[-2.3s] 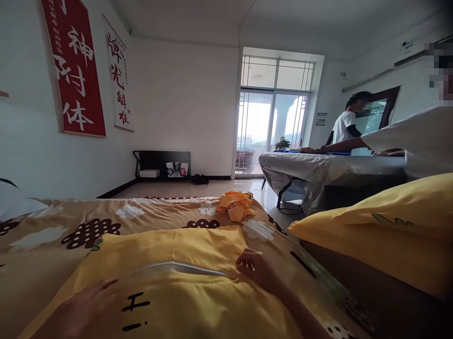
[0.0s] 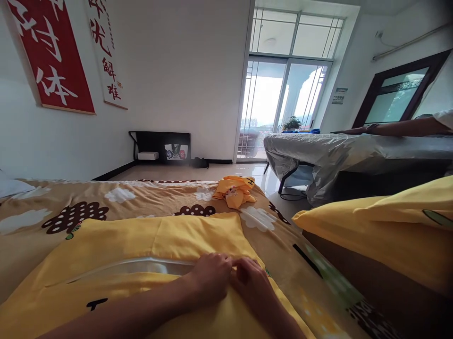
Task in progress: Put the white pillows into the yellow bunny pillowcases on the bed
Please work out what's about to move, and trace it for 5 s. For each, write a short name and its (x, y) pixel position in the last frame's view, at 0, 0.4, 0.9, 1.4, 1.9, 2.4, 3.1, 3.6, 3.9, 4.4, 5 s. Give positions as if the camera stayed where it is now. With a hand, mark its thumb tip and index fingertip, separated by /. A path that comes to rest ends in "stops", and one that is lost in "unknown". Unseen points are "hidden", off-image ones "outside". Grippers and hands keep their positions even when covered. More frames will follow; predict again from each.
pillow in yellow bunny pillowcase: (150, 278) (152, 279) (154, 282) (146, 281) (149, 266) (147, 277) (152, 282) (146, 278) (147, 277) (153, 274) (147, 279)
left hand: (223, 281)/(229, 274) (214, 271)/(218, 273) (162, 258)/(159, 267) (140, 262)/(141, 267) (145, 268)/(147, 271) (148, 262)/(153, 263) (81, 268)/(74, 281) (37, 279)/(40, 291) (19, 289)/(39, 284) (32, 276)/(55, 270) (53, 292)/(53, 297)
right hand: (229, 275)/(232, 275) (230, 274)/(234, 280) (230, 275)/(235, 281) (172, 281)/(168, 267) (161, 272)/(156, 275) (165, 263)/(159, 272) (170, 259)/(161, 270) (162, 267)/(154, 270) (158, 271)/(148, 276) (173, 257)/(175, 267) (218, 273)/(224, 278)

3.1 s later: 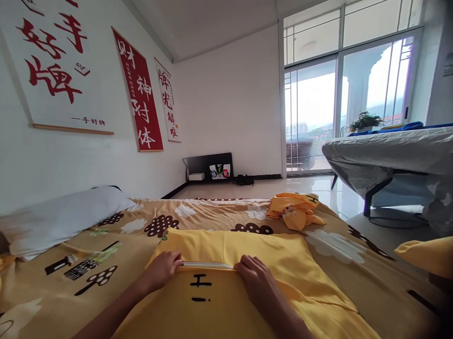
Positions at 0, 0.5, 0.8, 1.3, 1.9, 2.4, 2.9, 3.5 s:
pillow in yellow bunny pillowcase: (230, 285) (224, 281) (224, 282) (228, 280) (222, 284) (217, 282) (222, 286) (223, 278)
left hand: (182, 260)/(179, 269) (160, 263)/(161, 271) (151, 267)/(157, 268) (157, 260)/(164, 260) (165, 275)/(164, 279) (206, 269)/(210, 256) (198, 271)/(195, 273) (227, 231)/(234, 228)
right hand: (242, 268)/(235, 277) (236, 274)/(230, 275) (234, 277)/(227, 279) (244, 267)/(247, 278) (292, 298)/(300, 308) (221, 272)/(225, 252) (254, 282)/(255, 261) (240, 230)/(238, 224)

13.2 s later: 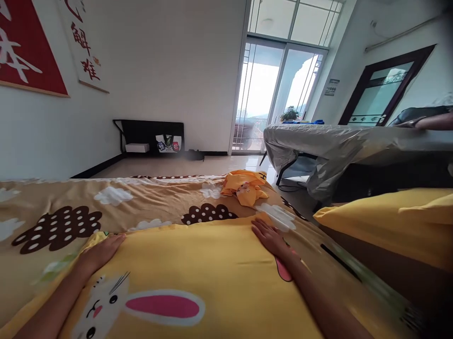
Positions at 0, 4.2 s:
left hand: (122, 237)/(124, 236) outside

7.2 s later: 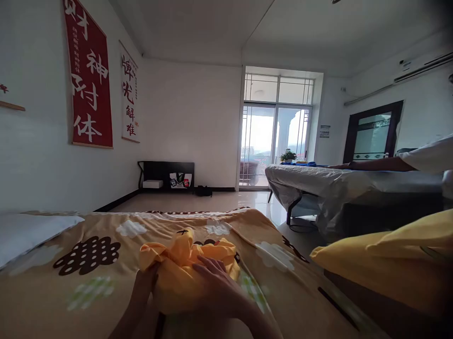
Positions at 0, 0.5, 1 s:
crumpled yellow pillowcase: (188, 271) (182, 269) (174, 271)
left hand: (164, 260)/(164, 269) (155, 251)/(153, 251) (131, 242)/(137, 241)
right hand: (196, 304)/(190, 267) (206, 264)/(201, 263) (220, 250)/(216, 254)

